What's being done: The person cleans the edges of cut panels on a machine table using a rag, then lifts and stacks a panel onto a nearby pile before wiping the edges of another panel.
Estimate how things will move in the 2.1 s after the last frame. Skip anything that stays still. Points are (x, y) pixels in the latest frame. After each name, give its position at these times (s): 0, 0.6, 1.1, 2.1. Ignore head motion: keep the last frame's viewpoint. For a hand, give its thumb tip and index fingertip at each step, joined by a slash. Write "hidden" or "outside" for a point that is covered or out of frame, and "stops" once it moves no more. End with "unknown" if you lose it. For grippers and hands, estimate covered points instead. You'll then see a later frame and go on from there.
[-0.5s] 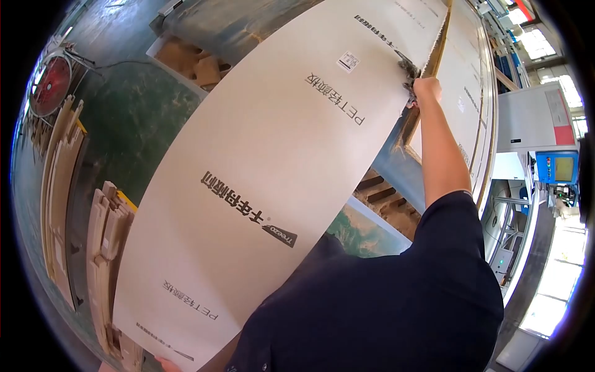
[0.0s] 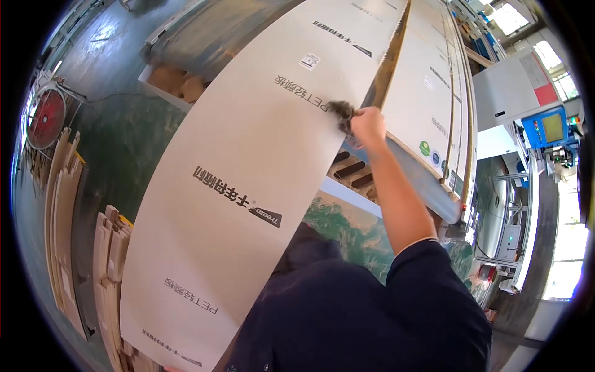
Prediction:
dark grey rag: (344, 116) (354, 91) (371, 59) (321, 144)
right hand: (356, 120)/(353, 120) (369, 92)/(369, 94) (384, 56)/(382, 64) (333, 135)/(326, 142)

